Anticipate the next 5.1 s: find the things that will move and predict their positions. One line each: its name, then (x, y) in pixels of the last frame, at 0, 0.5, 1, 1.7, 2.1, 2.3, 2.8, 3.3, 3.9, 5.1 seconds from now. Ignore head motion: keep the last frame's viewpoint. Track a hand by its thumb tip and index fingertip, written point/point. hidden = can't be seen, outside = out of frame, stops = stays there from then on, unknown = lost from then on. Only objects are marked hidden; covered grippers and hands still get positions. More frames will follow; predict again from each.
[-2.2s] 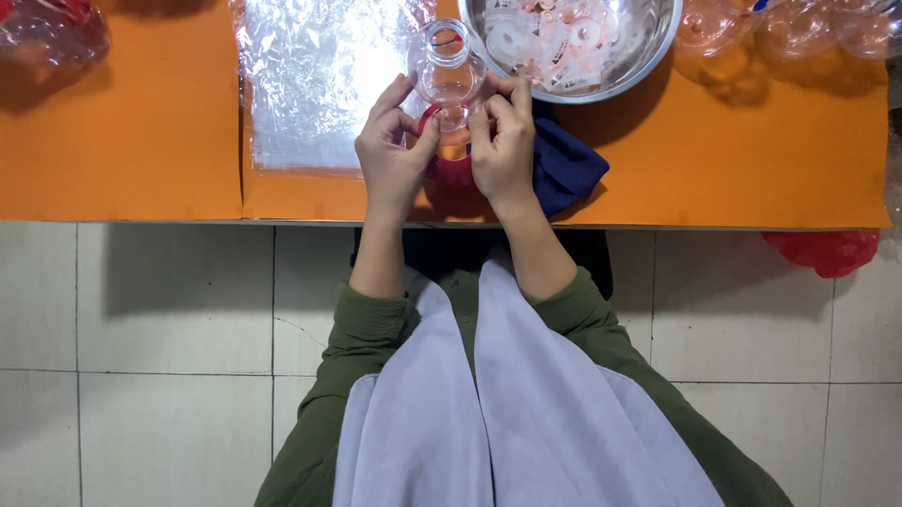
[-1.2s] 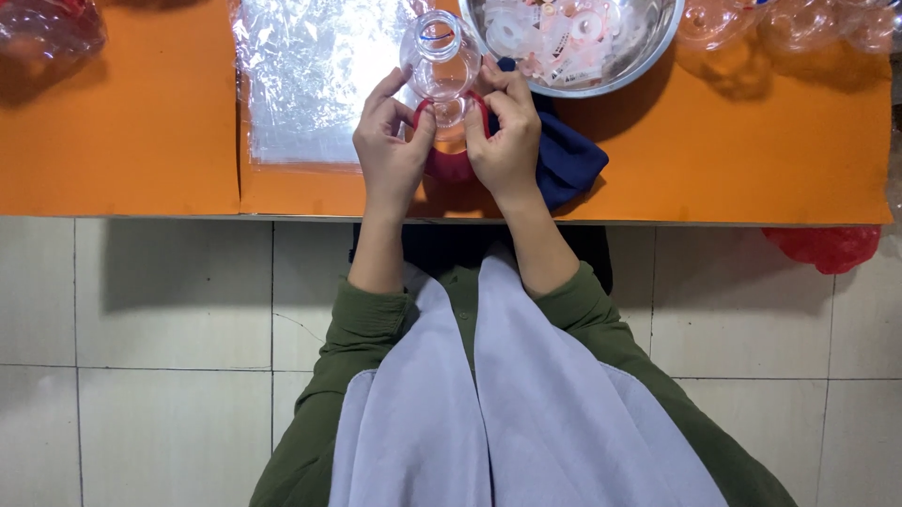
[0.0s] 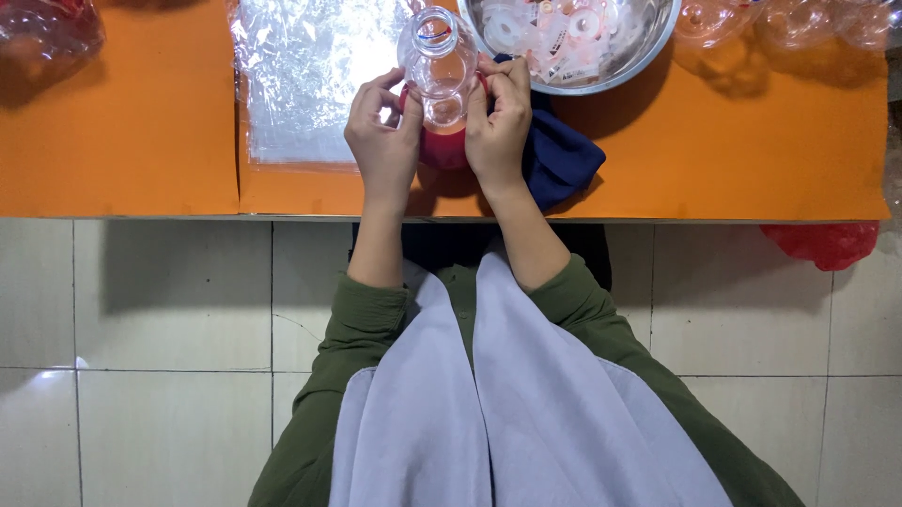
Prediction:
red bottle sleeve: (443, 146) (441, 147) (441, 144) (442, 143) (443, 142) (443, 130) (440, 127) (431, 122) (427, 114) (427, 114)
left hand: (416, 89)/(407, 113) (406, 96)/(412, 110) (404, 91)/(411, 100) (405, 89)/(411, 101) (402, 93)/(410, 105) (405, 88)/(406, 106) (393, 95)/(398, 87) (397, 91)/(395, 73) (376, 98)/(365, 72) (528, 25)/outside
right hand: (476, 79)/(476, 101) (475, 80)/(478, 108) (479, 81)/(472, 98) (488, 79)/(475, 70) (488, 78)/(475, 67) (487, 76)/(474, 70) (478, 90)/(480, 86) (460, 110)/(461, 84) (473, 118)/(464, 107) (540, 23)/outside

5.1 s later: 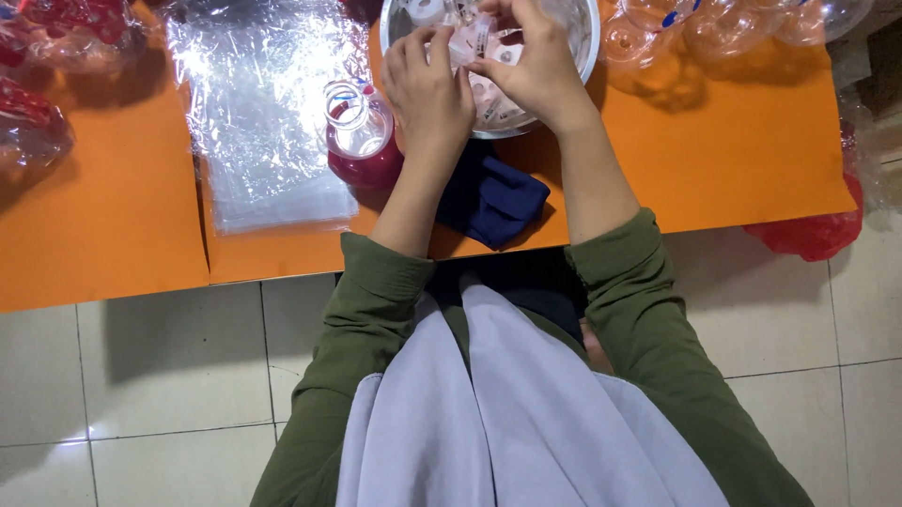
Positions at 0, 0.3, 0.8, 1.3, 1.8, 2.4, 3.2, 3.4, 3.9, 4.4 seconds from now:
navy blue cloth: (493, 199) (493, 199) (493, 199) (468, 195) (488, 171) (503, 141) (499, 134) (498, 142) (468, 138) (459, 136)
white plastic cap with hole: (468, 45) (477, 44) (455, 52) (456, 60) (452, 65) (445, 62) (448, 63) (453, 64) (441, 63) (445, 69)
left hand: (459, 68)/(447, 30) (483, 61)/(456, 7) (483, 63)/(443, 22) (484, 70)/(448, 34) (481, 74)/(444, 39) (480, 67)/(432, 41) (455, 84)/(440, 35) (455, 88)/(446, 42) (416, 79)/(443, 29) (419, 66)/(457, 38)
right hand: (466, 67)/(483, 11) (463, 76)/(486, 18) (506, 58)/(514, 44) (485, 193)/(499, 175) (504, 86)/(521, 88) (479, 52)/(472, 44) (466, 50)/(466, 40) (464, 66)/(454, 54) (456, 51)/(447, 48) (451, 51)/(444, 57)

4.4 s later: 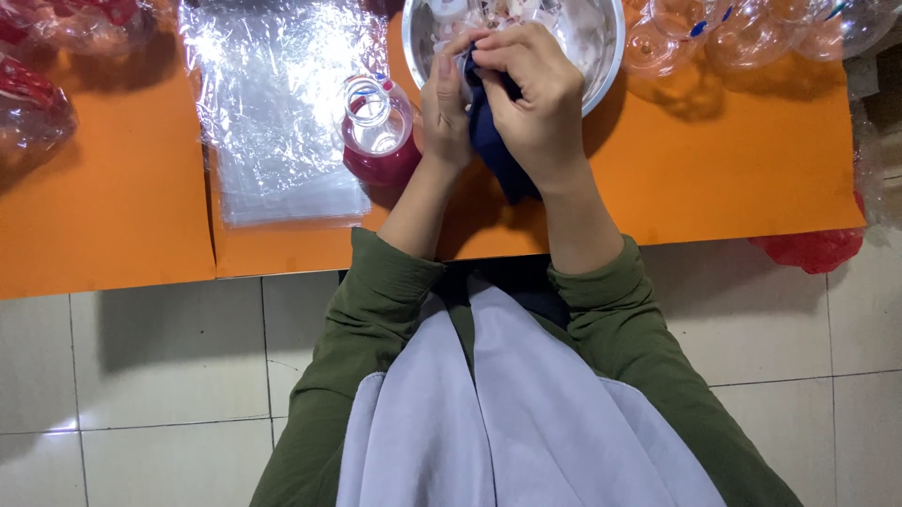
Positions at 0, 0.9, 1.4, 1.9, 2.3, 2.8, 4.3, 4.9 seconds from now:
navy blue cloth: (495, 141) (493, 155) (482, 152) (485, 155) (483, 155) (502, 159) (506, 157) (509, 175)
white plastic cap with hole: (469, 69) (478, 73) (468, 75) (471, 76) (471, 77) (474, 81) (471, 88) (478, 93)
left hand: (445, 64)/(483, 37) (451, 65)/(491, 41) (438, 62)/(485, 45) (443, 60)/(489, 45) (436, 62)/(483, 44) (439, 64)/(487, 45) (434, 67)/(483, 52) (445, 70)/(496, 63)
right hand: (482, 52)/(475, 57) (502, 86)/(492, 85) (485, 74)/(478, 64) (482, 63)/(484, 66) (480, 96)/(484, 78) (509, 91)/(501, 71) (506, 91)/(490, 89) (495, 112)/(477, 109)

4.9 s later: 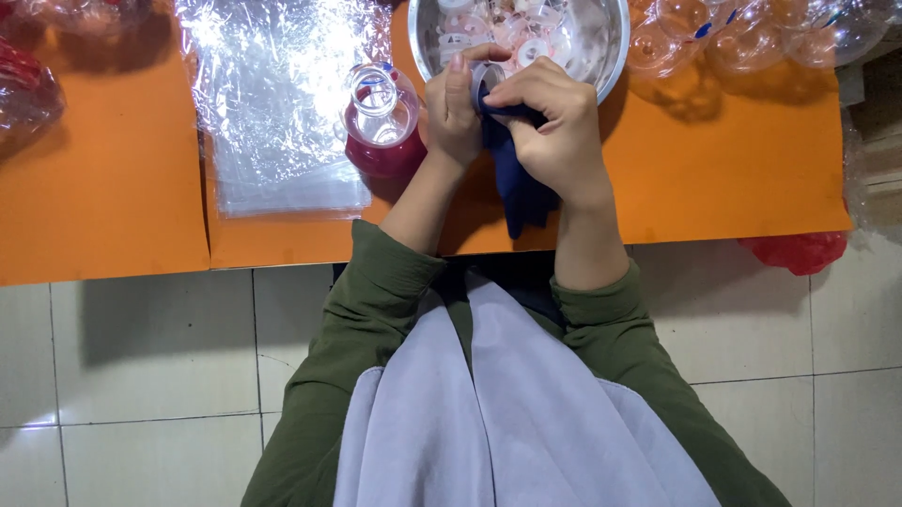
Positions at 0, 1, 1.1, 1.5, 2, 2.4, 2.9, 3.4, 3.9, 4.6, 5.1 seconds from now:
navy blue cloth: (519, 169) (499, 165) (491, 161) (490, 157) (501, 163) (523, 175) (514, 173) (509, 174) (502, 165) (492, 161) (489, 156)
left hand: (455, 61)/(505, 57) (454, 60)/(502, 53) (458, 61)/(501, 51) (455, 61)/(501, 51) (461, 65)/(504, 52) (461, 68)/(509, 72) (459, 66)/(508, 77) (455, 64)/(505, 63) (452, 65)/(501, 63) (457, 71)/(498, 53) (459, 71)/(501, 53)
right hand: (504, 105)/(487, 102) (498, 90)/(485, 82) (500, 83)/(487, 69) (494, 78)/(484, 70) (517, 87)/(504, 87) (507, 103)/(489, 107) (503, 113)/(496, 109) (526, 114)/(505, 111) (509, 91)/(498, 86) (494, 84)/(486, 75) (496, 74)/(494, 59)

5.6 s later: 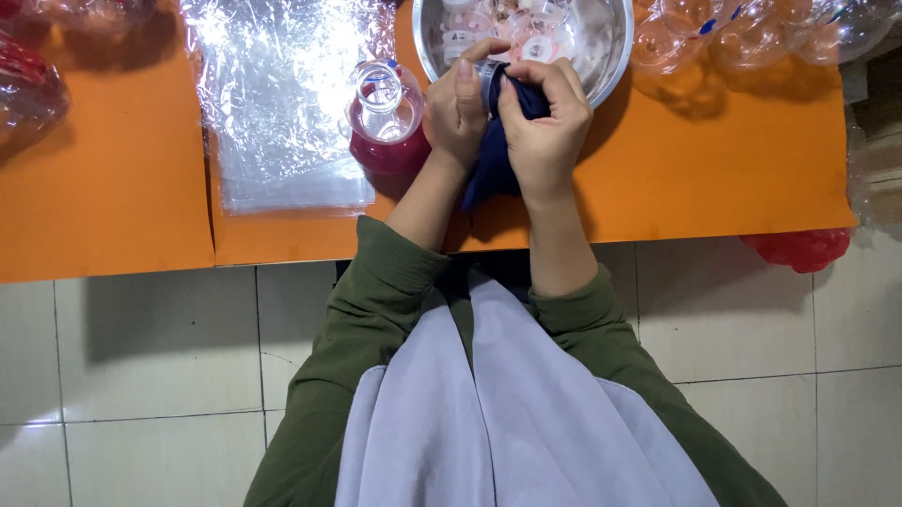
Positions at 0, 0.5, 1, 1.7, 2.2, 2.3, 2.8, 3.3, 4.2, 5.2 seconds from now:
navy blue cloth: (496, 152) (503, 172) (512, 153) (502, 148) (501, 147) (498, 152) (512, 146) (483, 157) (493, 154) (486, 149)
white plastic cap with hole: (489, 82) (490, 78) (501, 71) (495, 75) (495, 73) (494, 69) (511, 68) (499, 55) (498, 68) (493, 57)
left hand: (462, 69)/(500, 48) (461, 64)/(508, 45) (503, 103)/(497, 34) (480, 97)/(510, 38) (492, 96)/(514, 37) (494, 86)/(512, 34) (516, 90)/outside (485, 53)/(495, 14) (516, 73)/(505, 34) (468, 64)/(489, 17)
right hand: (507, 76)/(509, 71) (497, 107)/(498, 94) (545, 84)/(543, 68) (521, 66)/(520, 59) (524, 61)/(524, 56) (515, 69)/(516, 61) (551, 56)/(553, 45) (502, 87)/(501, 75) (525, 68)/(526, 56) (518, 69)/(520, 55)

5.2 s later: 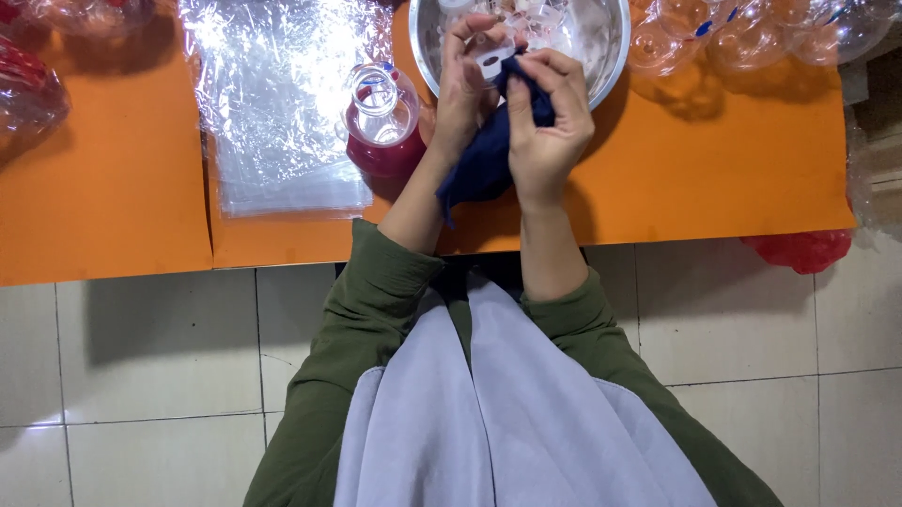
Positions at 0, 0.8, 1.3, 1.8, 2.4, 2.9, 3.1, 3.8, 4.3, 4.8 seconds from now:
navy blue cloth: (485, 154) (480, 157) (475, 158) (474, 159) (478, 165) (476, 164) (491, 156) (514, 152) (516, 159) (506, 160)
left hand: (467, 69)/(488, 21) (495, 70)/(476, 17) (463, 57)/(482, 32) (465, 58)/(478, 44) (503, 83)/(466, 36) (492, 75)/(496, 31) (488, 84)/(515, 48) (506, 81)/(479, 32) (467, 75)/(506, 38) (462, 70)/(504, 47)
right hand: (517, 73)/(519, 60) (513, 82)/(514, 70) (502, 85)/(498, 72) (506, 82)/(505, 70) (511, 89)/(509, 75) (512, 88)/(506, 78) (532, 72)/(526, 59) (561, 78)/(579, 60) (521, 83)/(529, 70) (511, 80)/(511, 69)

